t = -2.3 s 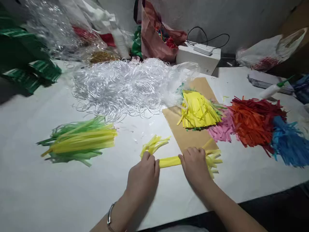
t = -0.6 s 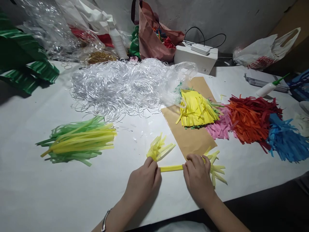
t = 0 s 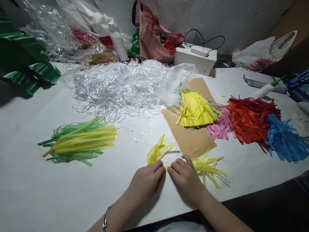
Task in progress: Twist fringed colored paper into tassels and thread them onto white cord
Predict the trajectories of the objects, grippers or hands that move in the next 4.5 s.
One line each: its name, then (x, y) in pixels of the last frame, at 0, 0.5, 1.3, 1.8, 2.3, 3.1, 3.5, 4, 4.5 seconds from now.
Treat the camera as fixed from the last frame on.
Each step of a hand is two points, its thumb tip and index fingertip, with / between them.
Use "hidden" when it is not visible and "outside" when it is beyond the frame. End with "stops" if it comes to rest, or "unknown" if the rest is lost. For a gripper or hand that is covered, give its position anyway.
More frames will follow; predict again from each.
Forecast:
yellow fringed paper tassel: (167, 169) (167, 173) (176, 170) (171, 170) (176, 201) (180, 208) (177, 209) (186, 199) (178, 197)
left hand: (159, 172)/(163, 175) (158, 172)/(161, 178) (158, 170)/(162, 175) (166, 169)/(165, 175) (178, 202)/(173, 208) (174, 208)/(181, 210) (174, 205)/(173, 212) (164, 186)/(161, 180) (167, 192)/(168, 186)
right hand: (173, 170)/(170, 174) (174, 172)/(174, 179) (188, 166)/(186, 171) (177, 170)/(176, 176) (187, 199)/(178, 198) (187, 207)/(178, 212) (185, 211)/(179, 221) (186, 200)/(183, 210) (181, 200)/(178, 211)

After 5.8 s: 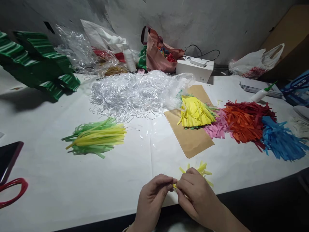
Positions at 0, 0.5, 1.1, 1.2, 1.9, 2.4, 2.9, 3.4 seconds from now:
yellow fringed paper tassel: (176, 186) (175, 187) (176, 187) (175, 187) (181, 190) (178, 188) (178, 200) (173, 207)
left hand: (171, 184)/(173, 182) (172, 184)/(171, 182) (171, 186)/(171, 181) (171, 187)/(171, 181) (168, 188)/(171, 180) (164, 186)/(165, 176) (171, 185)/(174, 188) (174, 188)/(176, 202)
right hand: (181, 187)/(180, 199) (179, 188)/(177, 197) (181, 188)/(177, 197) (181, 187)/(177, 196) (178, 190)/(173, 187) (181, 187)/(176, 192) (182, 187)/(174, 182) (175, 187)/(174, 190)

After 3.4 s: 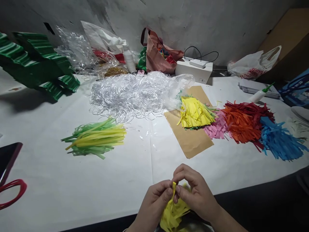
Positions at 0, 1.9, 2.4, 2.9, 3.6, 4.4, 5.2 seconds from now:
yellow fringed paper tassel: (173, 208) (105, 126) stops
stack of pink fringed paper: (217, 127) (217, 127) (217, 127) (215, 125) (213, 122) (223, 117) (226, 125)

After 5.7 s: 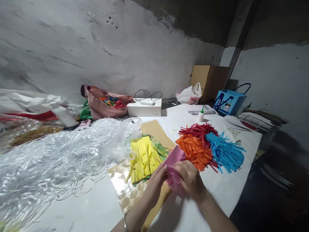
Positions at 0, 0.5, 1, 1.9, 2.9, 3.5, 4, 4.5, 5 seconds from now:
stack of pink fringed paper: (174, 168) (174, 166) (174, 167) (175, 167) (176, 169) (177, 173) (177, 173) (177, 175) (176, 179)
left hand: (167, 166)/(169, 169) (168, 168)/(170, 168) (170, 167)/(172, 164) (175, 173)/(175, 165) (172, 170)/(175, 165) (171, 170)/(175, 165) (171, 171)/(175, 167) (173, 171)/(176, 167) (171, 169)/(176, 167)
right hand: (177, 169)/(172, 171) (174, 172)/(170, 174) (175, 173)/(171, 175) (176, 170)/(175, 175) (174, 169)/(174, 174) (176, 169)/(174, 174) (175, 171)/(175, 176) (179, 162)/(178, 166) (174, 167)/(168, 157)

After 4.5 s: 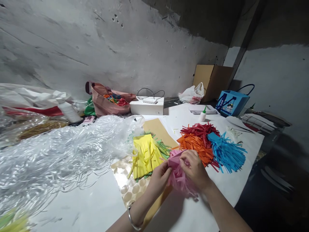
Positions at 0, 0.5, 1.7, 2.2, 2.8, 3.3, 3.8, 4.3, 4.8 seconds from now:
stack of pink fringed paper: (178, 173) (177, 176) (180, 172) (168, 156) (172, 156) stops
single pink fringed paper sheet: hidden hidden (187, 172) (199, 156) (226, 162) (165, 226) outside outside outside
left hand: (174, 168)/(178, 165) (173, 166)/(177, 165) (172, 170)/(178, 167) (153, 141)/(154, 144) (183, 146)/(177, 130) (133, 214)/(136, 222) outside outside outside
right hand: (181, 159)/(180, 164) (175, 164)/(170, 154) (183, 153)/(182, 158) (215, 146)/(212, 147) (239, 170)/(230, 165) (172, 208)/(164, 208) outside outside outside

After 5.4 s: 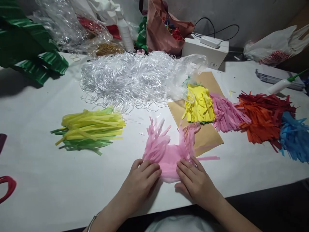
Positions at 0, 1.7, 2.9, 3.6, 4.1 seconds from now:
left hand: (159, 175)/(164, 174) (210, 183)/(204, 152) (165, 174)/(167, 166) (158, 174)/(168, 170) (163, 153)/(163, 159)
right hand: (176, 182)/(174, 171) (187, 179)/(173, 170) (187, 171)/(185, 155) (187, 173)/(179, 169) (185, 153)/(184, 158)

